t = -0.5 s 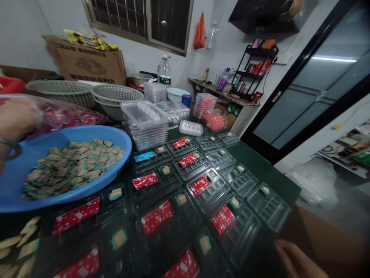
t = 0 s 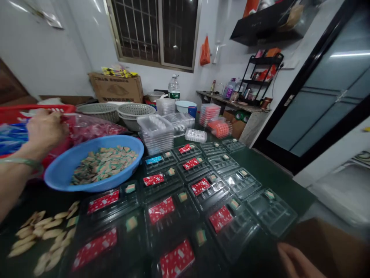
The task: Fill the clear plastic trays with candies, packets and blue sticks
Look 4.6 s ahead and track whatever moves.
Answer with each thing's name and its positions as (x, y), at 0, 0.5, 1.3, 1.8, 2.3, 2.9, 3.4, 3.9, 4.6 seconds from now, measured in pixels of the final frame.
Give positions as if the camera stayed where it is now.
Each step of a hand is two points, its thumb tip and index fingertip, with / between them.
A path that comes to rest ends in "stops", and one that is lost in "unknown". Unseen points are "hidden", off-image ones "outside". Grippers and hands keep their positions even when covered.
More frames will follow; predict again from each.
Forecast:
bunch of red patterned packets: hidden (71, 175) hidden hidden hidden (174, 203) (142, 224) (145, 233) (185, 249)
red patterned packet: hidden hidden (233, 150) (229, 139) (225, 144) (231, 145) stops
red patterned packet: hidden hidden hidden hidden hidden (195, 213) (212, 145) (208, 146) (212, 150)
blue patterned packet: hidden (86, 177) hidden hidden hidden (183, 198) (154, 216) (157, 228) (198, 238)

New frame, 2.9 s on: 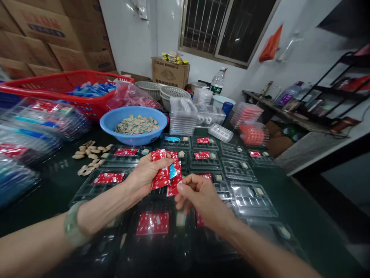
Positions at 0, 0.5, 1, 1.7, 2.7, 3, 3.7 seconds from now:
bunch of red patterned packets: (163, 171) (135, 173) (135, 182) (154, 210) (152, 211) (156, 247) (160, 233)
red patterned packet: (174, 187) (230, 145) (227, 146) stops
red patterned packet: hidden hidden hidden (176, 196) (226, 164) (230, 167) (230, 167)
red patterned packet: hidden hidden hidden hidden hidden (176, 205) (244, 187)
blue patterned packet: (173, 171) (146, 173) (145, 184) (169, 210) (165, 220) (170, 252) (177, 232)
left hand: (174, 161)/(170, 158) (152, 163)/(148, 158) (153, 169)/(149, 165) (180, 192)/(177, 185) (173, 202)/(174, 189) (186, 228)/(192, 203) (183, 213)/(185, 203)
right hand: (175, 186)/(176, 191) (236, 143)/(235, 148) (232, 141)/(234, 141) (179, 182)/(184, 192) (226, 161)/(226, 164) (167, 207)/(170, 215) (254, 185)/(257, 188)

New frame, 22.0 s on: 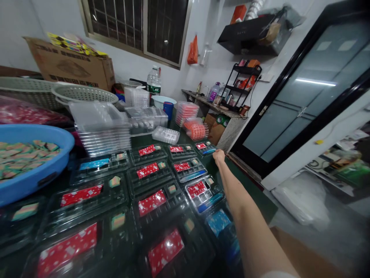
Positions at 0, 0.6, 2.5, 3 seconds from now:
right hand: (213, 148)/(215, 148) (105, 230)/(107, 236) (171, 149)/(174, 147) (167, 150)/(171, 149)

